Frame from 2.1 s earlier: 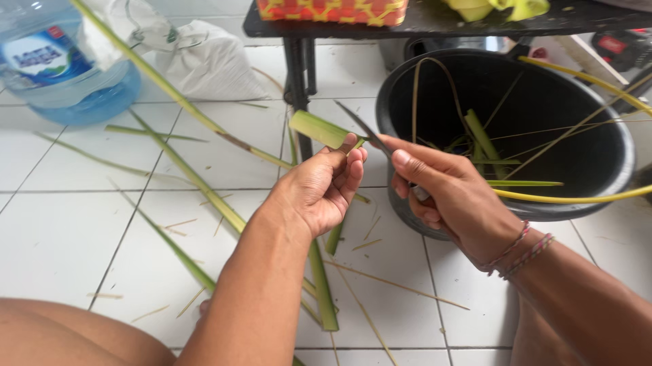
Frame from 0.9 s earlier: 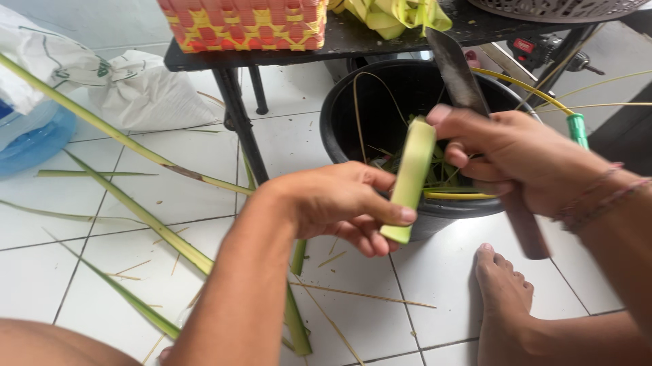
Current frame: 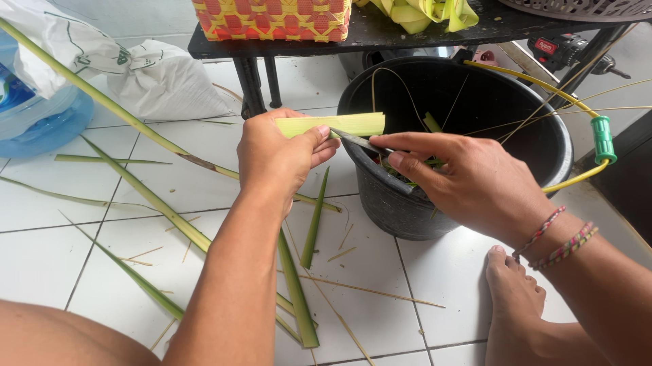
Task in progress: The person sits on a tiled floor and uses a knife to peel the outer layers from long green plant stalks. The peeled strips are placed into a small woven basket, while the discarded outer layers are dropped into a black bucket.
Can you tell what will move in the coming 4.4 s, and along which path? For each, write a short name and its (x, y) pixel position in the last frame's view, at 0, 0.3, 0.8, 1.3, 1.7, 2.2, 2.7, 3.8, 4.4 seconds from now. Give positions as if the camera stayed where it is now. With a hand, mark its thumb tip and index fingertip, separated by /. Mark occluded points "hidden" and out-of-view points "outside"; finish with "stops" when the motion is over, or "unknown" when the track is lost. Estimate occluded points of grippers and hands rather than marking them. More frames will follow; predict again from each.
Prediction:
knife with wooden handle: (392, 158) (390, 149) (364, 135) (355, 132) (440, 98) (372, 198) (340, 285) (337, 271) (373, 252)
short folded palm leaf piece: (331, 125) (334, 121) (325, 110) (311, 125) outside hidden hidden hidden hidden
narrow pale palm leaf strip: (173, 217) (173, 217) (173, 217) (173, 217) (173, 217) (173, 217) (173, 217) (165, 206) (185, 231)
left hand: (321, 128)/(318, 127) (318, 120)/(324, 124) (308, 100)/(314, 109) (289, 114)/(292, 115) outside (147, 196)/(161, 202) (256, 259)/(248, 261) (292, 256)/(293, 259) (287, 235)/(285, 237)
right hand: (388, 161)/(382, 149) (394, 158)/(385, 143) (363, 135)/(357, 124) (356, 138)/(370, 154) (390, 75)/(374, 99) (337, 195)/(336, 217) (313, 280)/(312, 287) (310, 274)/(314, 286) (339, 256)/(340, 262)

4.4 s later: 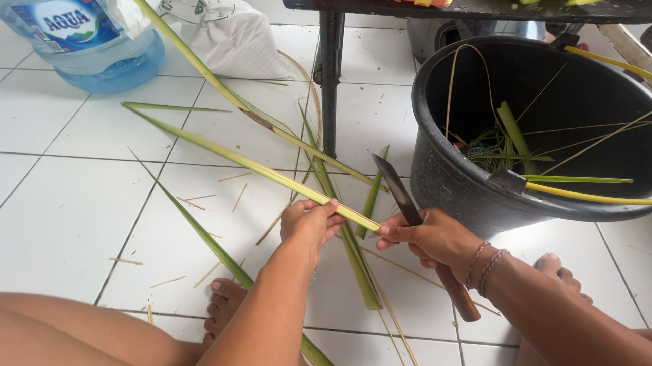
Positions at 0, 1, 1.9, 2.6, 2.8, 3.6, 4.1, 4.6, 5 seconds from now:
knife with wooden handle: (423, 234) (417, 259) (418, 253) (416, 264) (412, 259) (413, 215) (494, 134) (560, 92) (510, 113)
narrow pale palm leaf strip: (265, 171) (303, 161) (281, 186) (290, 186) (293, 180) (281, 166) (356, 109) (542, 82) (560, 62)
long yellow-green palm leaf strip: (265, 171) (263, 148) stops
left hand: (334, 204)/(331, 206) (335, 230)/(339, 232) (291, 191)/(303, 197) (327, 223)/(336, 217) (339, 224)/(347, 224) (318, 192)/(327, 180) (362, 107)/(382, 112) (473, 74)/(491, 94) (470, 98)/(478, 112)
right hand: (387, 233)/(385, 239) (392, 244)/(382, 243) (382, 256)/(387, 259) (384, 271)/(387, 276) (377, 258)/(375, 259) (380, 224)/(376, 222) (504, 98)/(443, 91) (536, 32)/(519, 107) (510, 79)/(479, 131)

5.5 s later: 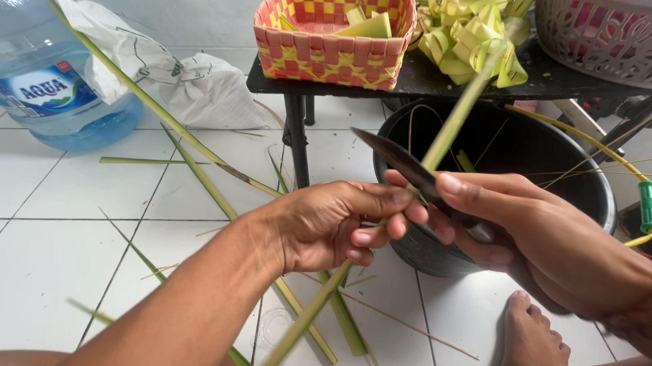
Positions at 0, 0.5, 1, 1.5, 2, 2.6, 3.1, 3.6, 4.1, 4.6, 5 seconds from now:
knife with wooden handle: (458, 213) (450, 218) (481, 189) (493, 196) (516, 213) (455, 256) (459, 244) (455, 219) (455, 226) (449, 228) (473, 201)
narrow pale palm leaf strip: (372, 239) (365, 188) (327, 133) (272, 218) (281, 292) (158, 270) (158, 270) (158, 270) (158, 270) (225, 264) (204, 298)
long yellow-green palm leaf strip: (229, 211) (229, 211) (229, 211) (229, 211) (229, 211) (257, 247) (212, 218) (129, 192) (191, 256) (125, 308) (231, 238)
left hand: (404, 193)/(411, 218) (412, 199)/(418, 225) (407, 161)/(413, 189) (415, 158)/(405, 200) (456, 204)/(458, 233) (302, 314)/(312, 303) (313, 272)/(318, 267) (334, 215)/(338, 228) (312, 274)/(328, 273) (297, 256)/(292, 255) (302, 197)/(320, 216)
right hand: (453, 178)/(417, 190) (434, 185)/(431, 201) (474, 140)/(454, 189) (472, 137)/(490, 189) (499, 147)/(470, 169) (411, 213)/(396, 230) (415, 208)/(403, 228) (405, 208)/(405, 202) (412, 210)/(401, 214) (410, 211)/(402, 215) (421, 161)/(419, 170)

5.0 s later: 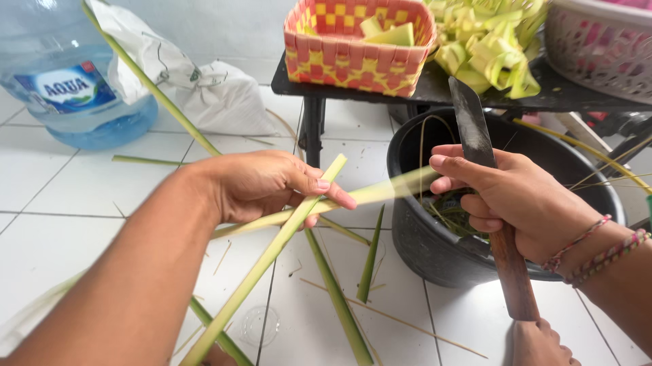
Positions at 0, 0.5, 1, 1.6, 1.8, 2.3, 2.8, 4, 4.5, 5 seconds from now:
knife with wooden handle: (492, 198) (560, 142) (591, 126) (601, 149) (584, 164) (535, 141) (454, 196) (434, 155) (440, 145) (417, 135)
narrow pale palm leaf strip: (265, 259) (342, 232) (393, 234) (383, 213) (358, 210) (358, 142) (295, 85) (357, 142) (344, 140) (323, 135)
long yellow-green palm leaf strip: (260, 224) (370, 220) (404, 240) (376, 218) (352, 213) (344, 146) (293, 87) (353, 143) (342, 140) (322, 137)
left hand: (328, 188)/(343, 208) (403, 135)/(416, 166) (500, 99)/(507, 161) (485, 180)/(452, 190) (461, 159)/(454, 217) (342, 159)/(347, 156) (280, 91)/(256, 69) (347, 148)/(353, 142) (342, 142)/(346, 138) (331, 153)/(335, 142)
right hand: (442, 158)/(438, 168) (517, 117)/(497, 138) (534, 96)/(534, 85) (554, 108)/(545, 115) (547, 114)/(546, 128) (465, 161)/(461, 154) (393, 231)/(378, 202) (377, 184)/(365, 168) (370, 190)/(364, 165) (367, 168)/(363, 167)

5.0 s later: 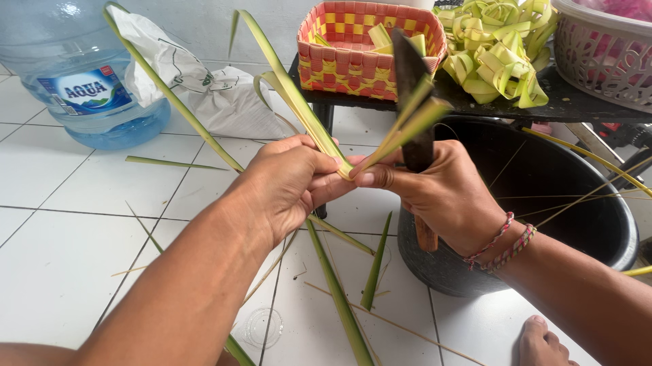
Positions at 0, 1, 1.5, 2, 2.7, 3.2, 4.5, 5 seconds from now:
knife with wooden handle: (418, 147) (411, 144) (389, 165) (419, 178) (383, 206) (440, 142) (407, 183) (425, 179)
narrow pale palm leaf strip: (326, 147) (306, 137) (322, 130) (305, 129) (307, 132) (348, 93) (378, 187) (372, 173)
long yellow-green palm leaf strip: (326, 147) (306, 137) (322, 130) (305, 129) (307, 132) (348, 93) (378, 187) (372, 173)
left hand: (335, 162)/(339, 151) (311, 143)/(321, 141) (328, 149)/(331, 140) (316, 126)/(327, 133) (293, 122)/(321, 135) (336, 105)/(358, 129) (378, 180)/(392, 193) (460, 176)/(461, 189)
right hand: (369, 177)/(365, 177) (353, 182)/(351, 174) (338, 195)/(361, 200) (367, 152)/(355, 163) (341, 196)/(350, 212) (437, 85)/(381, 109) (409, 185)/(421, 107) (405, 165)/(414, 150)

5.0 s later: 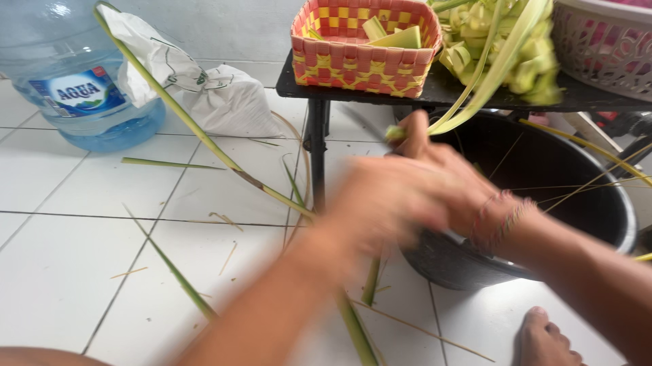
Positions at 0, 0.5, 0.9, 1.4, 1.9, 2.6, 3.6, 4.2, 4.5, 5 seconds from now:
knife with wooden handle: (423, 171) (441, 167) (509, 136) (488, 148) (456, 218) (620, 45) (547, 184) (493, 181) (457, 179) (442, 182)
narrow pale palm leaf strip: (369, 166) (363, 152) (437, 112) (400, 136) (385, 152) (421, 127) (406, 148) (417, 136) (376, 158) (361, 160)
long yellow-green palm leaf strip: (369, 166) (363, 152) (437, 112) (400, 136) (385, 152) (421, 127) (406, 148) (417, 136) (376, 158) (361, 160)
woven palm leaf ornament: (514, 69) (514, 69) (514, 69) (514, 69) (449, 212) (480, 227) (463, 207) (448, 207) hidden hidden
left hand: (459, 166)/(460, 179) (324, 90)/(340, 97) (415, 162)/(419, 166) (416, 161)/(422, 166) (396, 169)/(399, 171) (433, 140)/(434, 151) (415, 163)/(415, 171) (419, 153)/(435, 160) (383, 175)/(399, 181) (362, 188)/(376, 190)
right hand: (403, 157)/(412, 142) (409, 134)/(381, 134) (467, 97)/(452, 111) (428, 136)/(415, 146) (452, 234)/(445, 205) (535, 96)/(521, 101) (525, 193)/(512, 191) (454, 179)/(431, 122) (416, 164)/(405, 176) (387, 190)/(388, 173)

